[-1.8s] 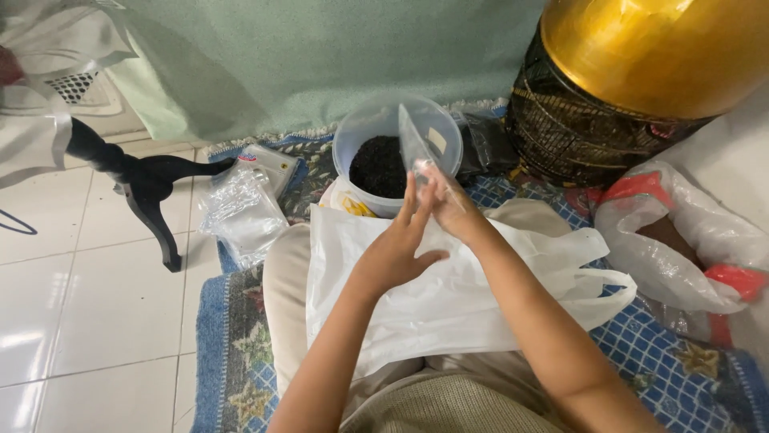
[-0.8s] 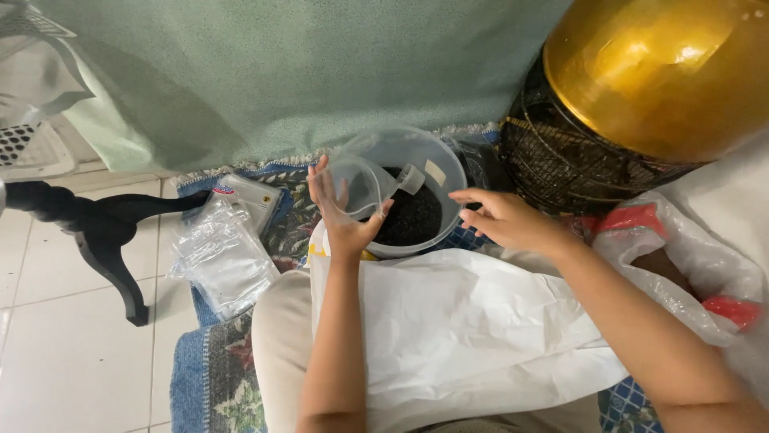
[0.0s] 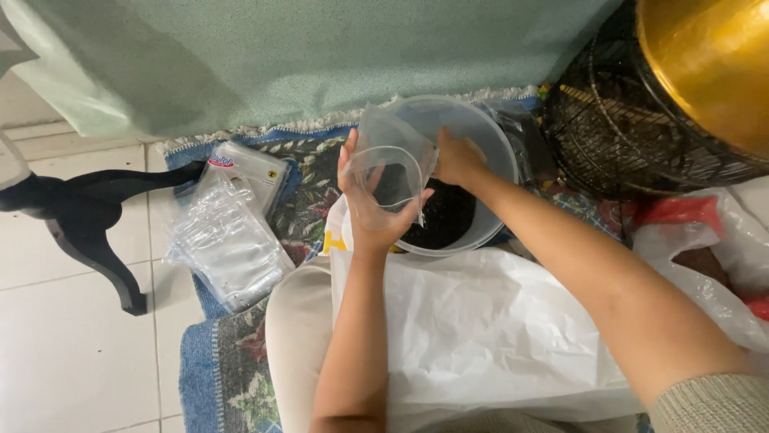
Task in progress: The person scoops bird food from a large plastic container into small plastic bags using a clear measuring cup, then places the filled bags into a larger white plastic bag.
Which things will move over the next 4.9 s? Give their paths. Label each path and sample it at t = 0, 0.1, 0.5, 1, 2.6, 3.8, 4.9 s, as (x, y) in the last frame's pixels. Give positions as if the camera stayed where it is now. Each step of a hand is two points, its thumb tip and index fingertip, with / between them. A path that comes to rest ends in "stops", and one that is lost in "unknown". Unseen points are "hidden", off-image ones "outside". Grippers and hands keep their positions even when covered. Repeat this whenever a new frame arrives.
small clear zip bag: (388, 171) (390, 170) (392, 170) (399, 171) (479, 188) stops
clear square measuring cup: hidden hidden hidden (491, 161) (546, 130) (545, 163) (533, 154)
left hand: (433, 188)/(340, 147) (434, 189)/(341, 148) (433, 188)/(346, 148) (438, 191)/(352, 139) (487, 217)/(448, 153) stops
right hand: (427, 176)/(441, 133) (431, 184)/(442, 141) (427, 228)/(428, 192) (503, 155)/(487, 138) (548, 170)/(585, 136) (534, 186)/(578, 169) (543, 181)/(563, 154)

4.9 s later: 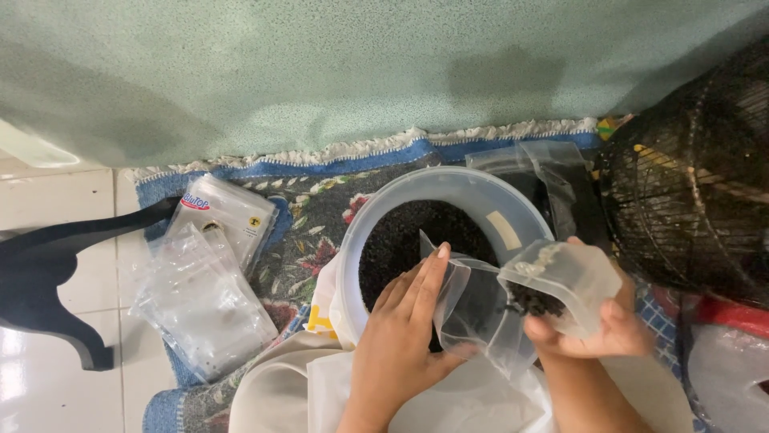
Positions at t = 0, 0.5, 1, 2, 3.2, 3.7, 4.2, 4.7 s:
clear square measuring cup: (560, 286) (557, 290) (558, 296) (570, 305) (549, 297) (542, 293) (549, 288) (552, 294)
right hand: (571, 312)/(608, 293) (541, 312)/(621, 318) (556, 326)/(607, 304) (532, 314)/(612, 323) (540, 321)/(615, 332) (536, 322)/(598, 312) (555, 335)/(599, 303) (555, 331)/(594, 322)

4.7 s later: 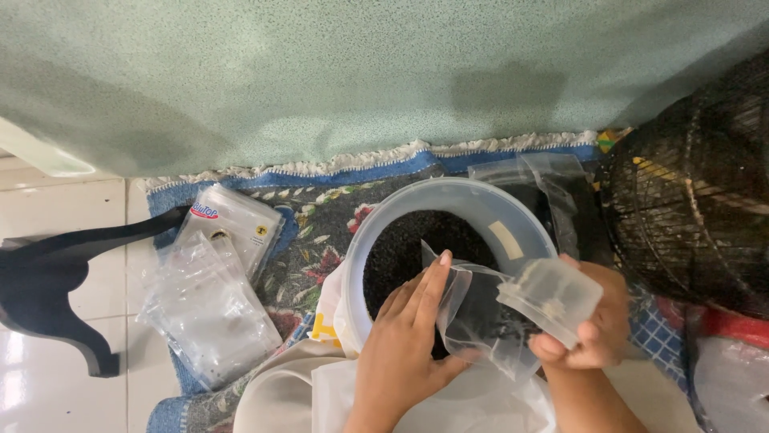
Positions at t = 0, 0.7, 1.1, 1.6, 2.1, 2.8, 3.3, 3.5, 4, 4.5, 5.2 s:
small clear zip bag: (481, 313) (479, 313) (477, 313) (477, 311) (361, 302) (377, 263) (373, 229) (371, 228) (366, 241) (373, 242) (442, 251)
clear square measuring cup: (550, 300) (554, 297) (541, 286) (539, 285) (528, 223) (428, 201) (425, 244) (409, 284) (475, 261) (529, 176) (505, 165)
left hand: (486, 349)/(445, 258) (485, 346)/(444, 259) (483, 346)/(445, 260) (483, 345)/(444, 258) (396, 336)/(282, 272) (399, 279)/(340, 226) (405, 269)/(350, 217) (402, 266)/(345, 212) (393, 267)/(337, 216) (405, 276)/(333, 208) (413, 275)/(402, 225)
right hand: (554, 336)/(591, 326) (544, 336)/(589, 312) (548, 339)/(600, 314) (543, 331)/(591, 306) (534, 263)/(565, 222) (429, 225)/(426, 188) (446, 266)/(440, 238) (418, 305)/(410, 255) (488, 281)/(464, 224) (554, 205)/(556, 134) (509, 202)/(551, 135)

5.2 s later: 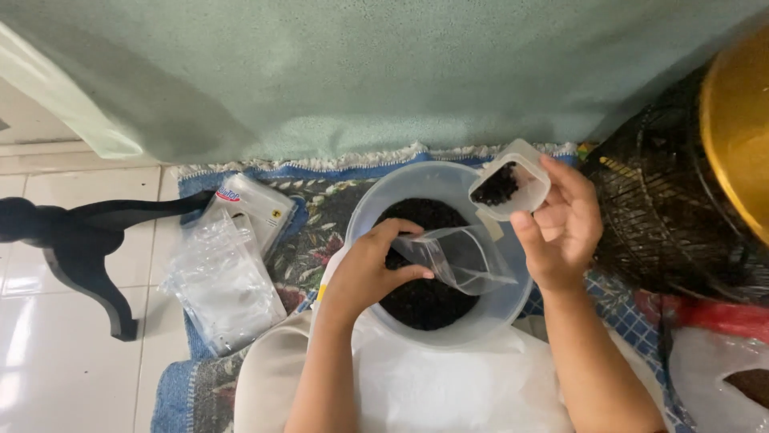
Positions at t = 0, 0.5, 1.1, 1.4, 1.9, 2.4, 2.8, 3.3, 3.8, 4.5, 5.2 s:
small clear zip bag: (454, 256) (450, 272) (451, 282) (449, 282) (447, 283) (446, 282) (412, 285) (417, 275) (370, 277) (371, 275) (447, 234)
clear square measuring cup: (509, 182) (521, 243) (508, 266) (503, 271) (504, 288) (497, 285) (488, 201) (443, 229) (435, 304) (483, 276) (537, 197)
left hand: (428, 277)/(419, 233) (392, 249)/(412, 238) (396, 251)/(417, 245) (397, 250)/(418, 246) (395, 250)/(420, 247) (398, 249)/(419, 247) (374, 244)/(399, 245) (374, 239)/(387, 241) (336, 239)/(355, 226) (333, 237)/(343, 228) (390, 254)/(404, 246)
right hand: (513, 212)/(547, 159) (506, 278)/(559, 238) (496, 297)/(546, 279) (499, 305)/(544, 294) (536, 306)/(525, 267) (522, 303)/(530, 314) (489, 235)/(521, 195) (450, 248)/(438, 221) (435, 320)/(438, 295) (504, 285)/(479, 251) (540, 232)/(582, 191)

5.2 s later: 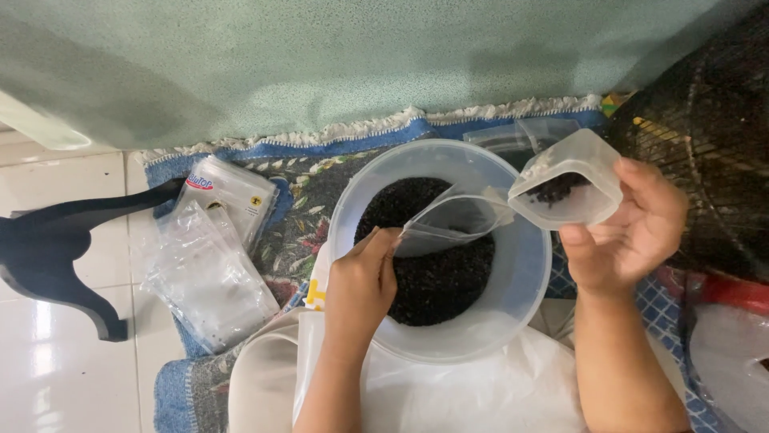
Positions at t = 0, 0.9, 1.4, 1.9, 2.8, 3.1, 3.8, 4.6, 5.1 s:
small clear zip bag: (451, 221) (457, 232) (457, 233) (455, 232) (453, 234) (448, 231) (460, 240) (437, 248) (408, 231)
clear square measuring cup: (566, 182) (528, 192) (525, 194) (519, 191) (517, 196) (512, 187) (516, 204) (551, 170) (547, 153)
left hand: (385, 249)/(400, 238) (382, 256)/(408, 244) (382, 257)/(408, 244) (387, 252)/(408, 244) (392, 251)/(407, 246) (413, 251)/(417, 225) (449, 266)/(455, 250) (383, 273)/(392, 286) (346, 250)/(351, 254)
right hand: (569, 227)/(627, 173) (536, 230)/(573, 185) (529, 228)/(563, 185) (525, 230)/(559, 187) (519, 231)/(553, 192) (519, 229)/(550, 181) (532, 244)/(563, 193) (562, 214)/(607, 157) (554, 188)/(586, 136)

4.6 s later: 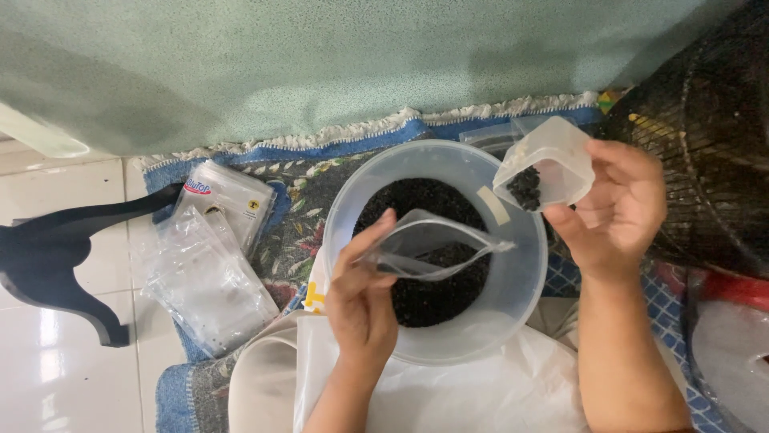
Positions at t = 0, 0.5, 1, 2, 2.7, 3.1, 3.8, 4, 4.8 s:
small clear zip bag: (430, 247) (402, 231) (386, 209) (412, 244) (464, 267) stops
clear square measuring cup: (543, 166) (539, 149) (467, 244) (587, 219) (513, 241) stops
left hand: (377, 273)/(386, 286) (341, 250)/(346, 254) (345, 243)/(339, 246) (362, 263)/(363, 264) (423, 276)/(444, 286) (427, 283)/(447, 299) (439, 288)/(451, 295) stops
right hand: (555, 210)/(599, 152) (546, 184)/(577, 132) (472, 269)/(461, 227) (616, 257)/(621, 174) (531, 279)/(543, 219) (529, 283)/(540, 230) (531, 283)/(545, 232) stops

